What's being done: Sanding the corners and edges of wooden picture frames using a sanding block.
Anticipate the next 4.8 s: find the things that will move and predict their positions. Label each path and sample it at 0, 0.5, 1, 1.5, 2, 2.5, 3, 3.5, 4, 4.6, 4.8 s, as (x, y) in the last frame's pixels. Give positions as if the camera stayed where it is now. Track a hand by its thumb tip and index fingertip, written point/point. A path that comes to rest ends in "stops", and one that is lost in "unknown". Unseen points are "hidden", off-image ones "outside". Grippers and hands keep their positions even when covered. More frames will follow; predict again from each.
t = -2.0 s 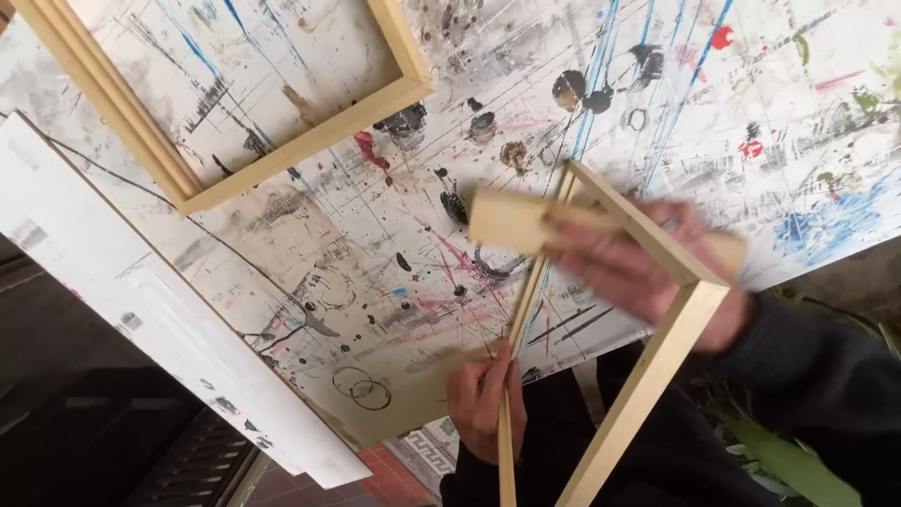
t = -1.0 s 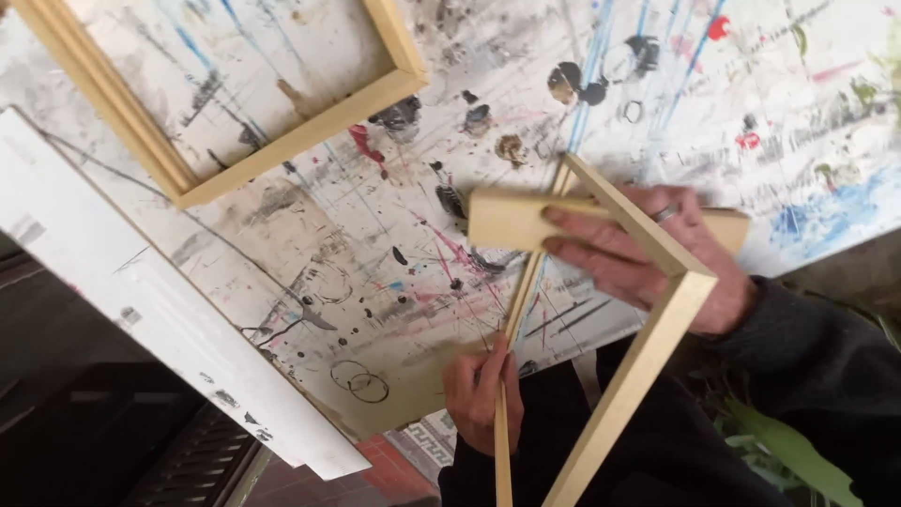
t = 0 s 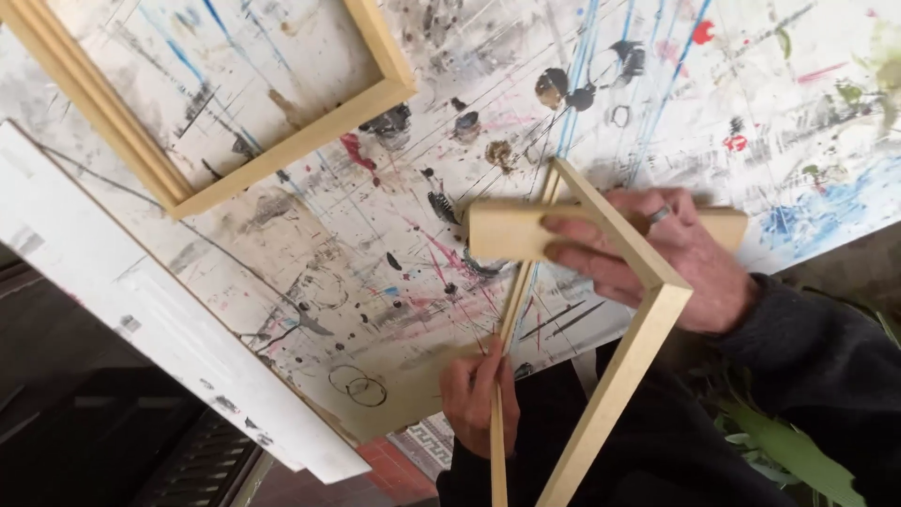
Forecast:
light wooden picture frame: (611, 397) (598, 394) (598, 390) (466, 341) (349, 323) (336, 327) (346, 331) (342, 333) (365, 337) (541, 365) (548, 372)
wooden sanding block: (605, 232) (606, 238) (596, 235) (633, 206) (641, 209) (625, 208) (645, 217) (622, 235) (597, 237) (571, 245) (573, 232)
left hand: (504, 360)/(495, 340) (502, 359)/(494, 341) (503, 360)/(494, 339) (510, 363)/(498, 360) (506, 362)/(496, 348) stops
right hand: (610, 268)/(580, 244) (619, 266)/(599, 227) (588, 295)/(560, 262) (603, 264)/(574, 234) (603, 272)/(576, 231) (603, 271)/(573, 230) (619, 276)/(588, 232) (604, 288)/(571, 252) (596, 279)/(556, 238) (552, 277)/(525, 249) (562, 253)/(532, 224)

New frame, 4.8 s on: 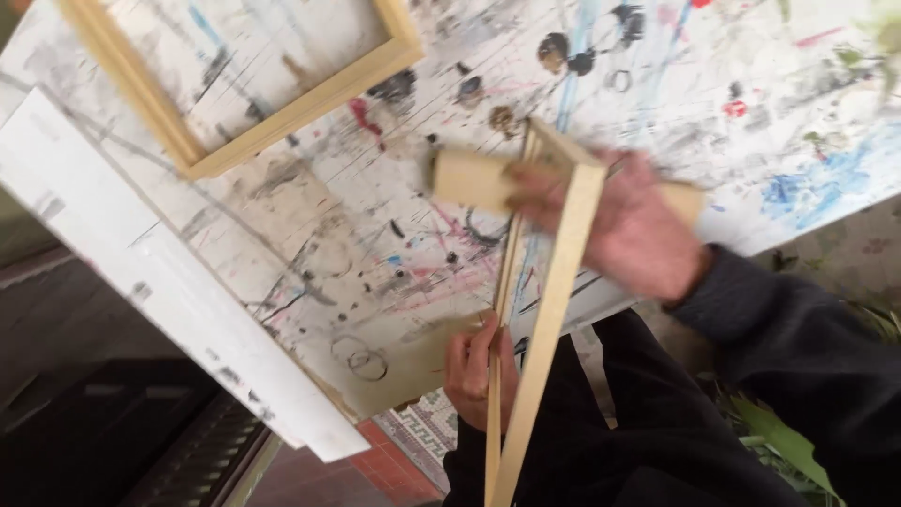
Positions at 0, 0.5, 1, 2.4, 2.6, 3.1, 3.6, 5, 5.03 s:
light wooden picture frame: (545, 335) (547, 327) (482, 252) (610, 354) (611, 357) (627, 347) (615, 323) (620, 336) (618, 334)
wooden sanding block: (566, 192) (617, 179) (757, 272) (565, 265) (546, 255) (545, 225) (536, 256) (548, 242) (538, 241)
left hand: (500, 331)/(490, 315) (500, 331)/(491, 317) (485, 355)/(473, 333) (468, 482)/(443, 449) (466, 408)/(426, 385) (461, 336)/(446, 328) stops
right hand: (556, 215)/(526, 183) (567, 234)/(550, 216) (758, 312)/(742, 285) (558, 299)/(522, 271) (545, 286)/(505, 260) (533, 262)/(512, 242) (525, 279)/(499, 267) (532, 271)/(513, 257) (523, 269)/(503, 256)

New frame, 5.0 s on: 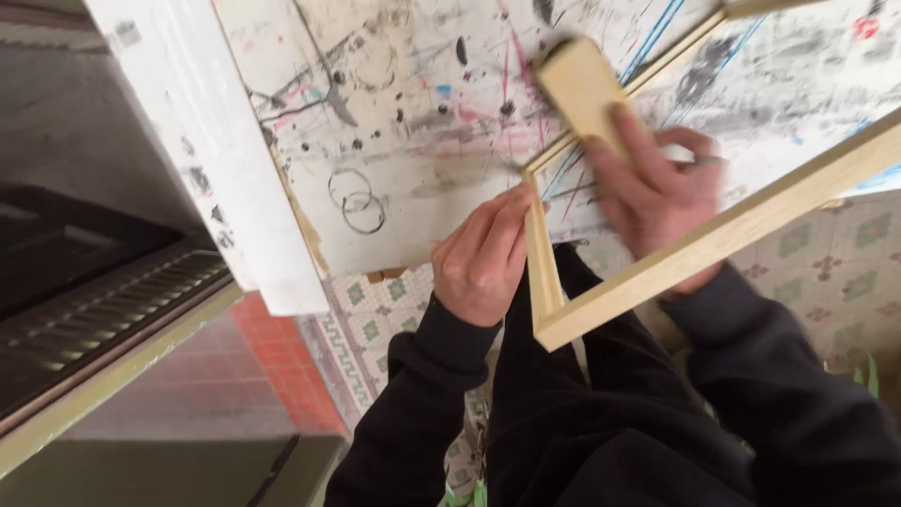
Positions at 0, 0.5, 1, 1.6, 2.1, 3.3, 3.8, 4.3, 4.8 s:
light wooden picture frame: (735, 225) (739, 226) (752, 200) (760, 195) (762, 224) (750, 244) (744, 228) (739, 239) (751, 235)
wooden sanding block: (625, 145) (642, 156) (611, 177) (607, 187) (604, 149) (629, 161) (625, 179) (593, 179) (605, 159)
left hand: (531, 211)/(524, 191) (527, 208)/(520, 189) (529, 206)/(520, 186) (534, 206)/(526, 186) (539, 206)/(529, 186) (536, 184)/(536, 165) (537, 181)/(529, 184) stops
right hand: (591, 180)/(581, 153) (609, 175)/(603, 148) (609, 198)/(594, 174) (603, 206)/(586, 175) (598, 174)/(595, 142) (604, 163)/(598, 125) (650, 142)/(620, 137) (638, 160)/(639, 132) (595, 197)/(583, 152)

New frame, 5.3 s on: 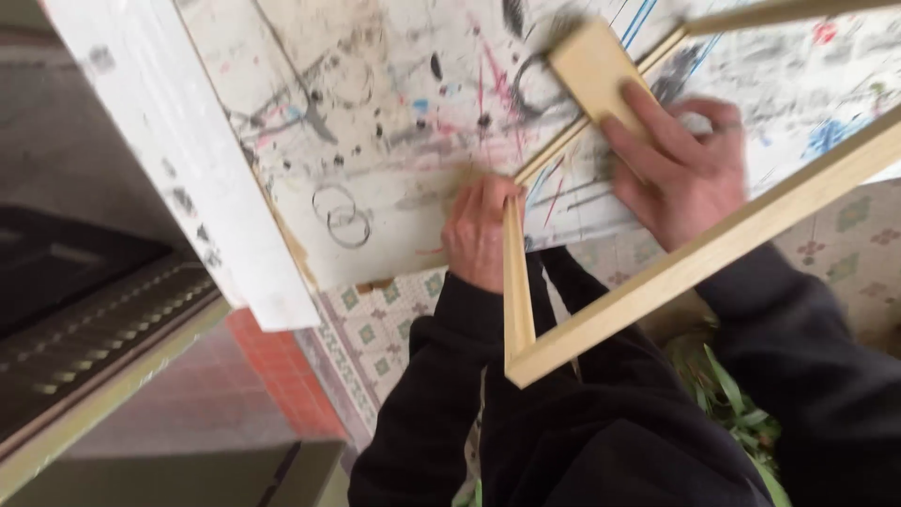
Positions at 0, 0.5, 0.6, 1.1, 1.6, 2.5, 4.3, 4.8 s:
light wooden picture frame: (732, 237) (734, 226) (738, 242) (737, 226) (733, 233) (692, 215) (673, 238) (674, 245)
wooden sanding block: (645, 130) (626, 184) (640, 136) (659, 160) (586, 199) (618, 169) (690, 137) (682, 139)
left hand: (520, 193)/(509, 195) (520, 194)/(517, 185) (529, 195)/(525, 184) (521, 191)/(512, 188) (519, 194)/(510, 195) (525, 205)/(525, 184) (534, 205)/(534, 183) (540, 207)/(540, 183)
right hand: (611, 166)/(599, 143) (603, 206)/(588, 174) (632, 180)/(610, 158) (621, 182)/(615, 160) (596, 195)/(579, 160) (673, 142)/(643, 146) (655, 160)/(632, 139) (648, 164)/(639, 128)

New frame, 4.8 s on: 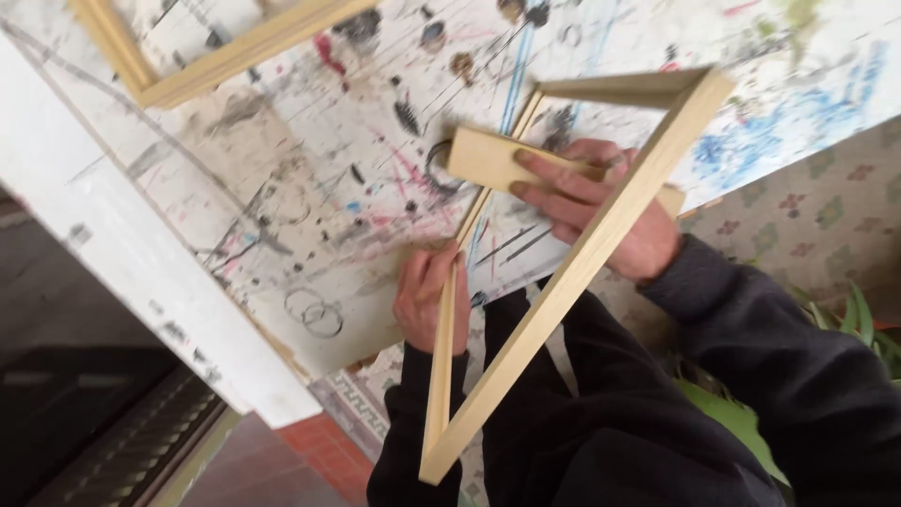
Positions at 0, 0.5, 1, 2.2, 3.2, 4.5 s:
light wooden picture frame: (580, 270) (579, 270) (577, 278) (558, 287) (563, 277) (573, 280)
wooden sanding block: (566, 177) (553, 177) (553, 180) (580, 161) (546, 184) (595, 154)

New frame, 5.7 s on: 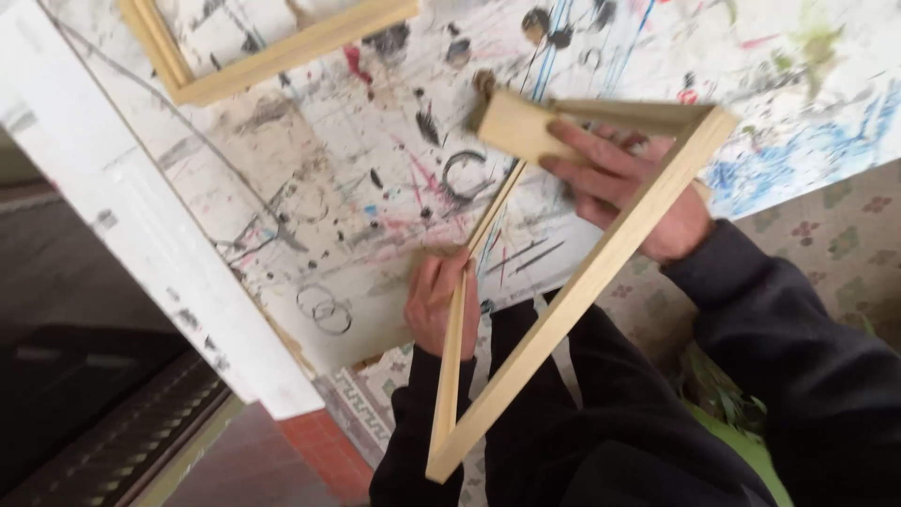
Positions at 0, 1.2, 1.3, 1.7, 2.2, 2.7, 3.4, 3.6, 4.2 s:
light wooden picture frame: (586, 289) (582, 284) (557, 295) (562, 294) (541, 296) (577, 281) (592, 273) (588, 271) (621, 243)
wooden sanding block: (594, 158) (587, 161) (561, 210) (601, 187) (557, 192) (585, 152) (565, 186) (596, 185) (560, 220)
left hand: (471, 267)/(466, 252) (473, 269)/(469, 253) (471, 268)/(467, 253) (473, 266)/(468, 250) (470, 267)/(464, 253) (471, 266)/(465, 251) (473, 268)/(466, 250) (469, 267)/(462, 249) (467, 259)/(451, 265)
right hand: (572, 200)/(546, 186) (572, 205)/(550, 182) (546, 230)/(525, 194) (572, 212)/(553, 189) (540, 221)/(521, 183) (573, 197)/(549, 180) (553, 213)/(533, 187) (563, 210)/(542, 185) (540, 248)/(519, 215)

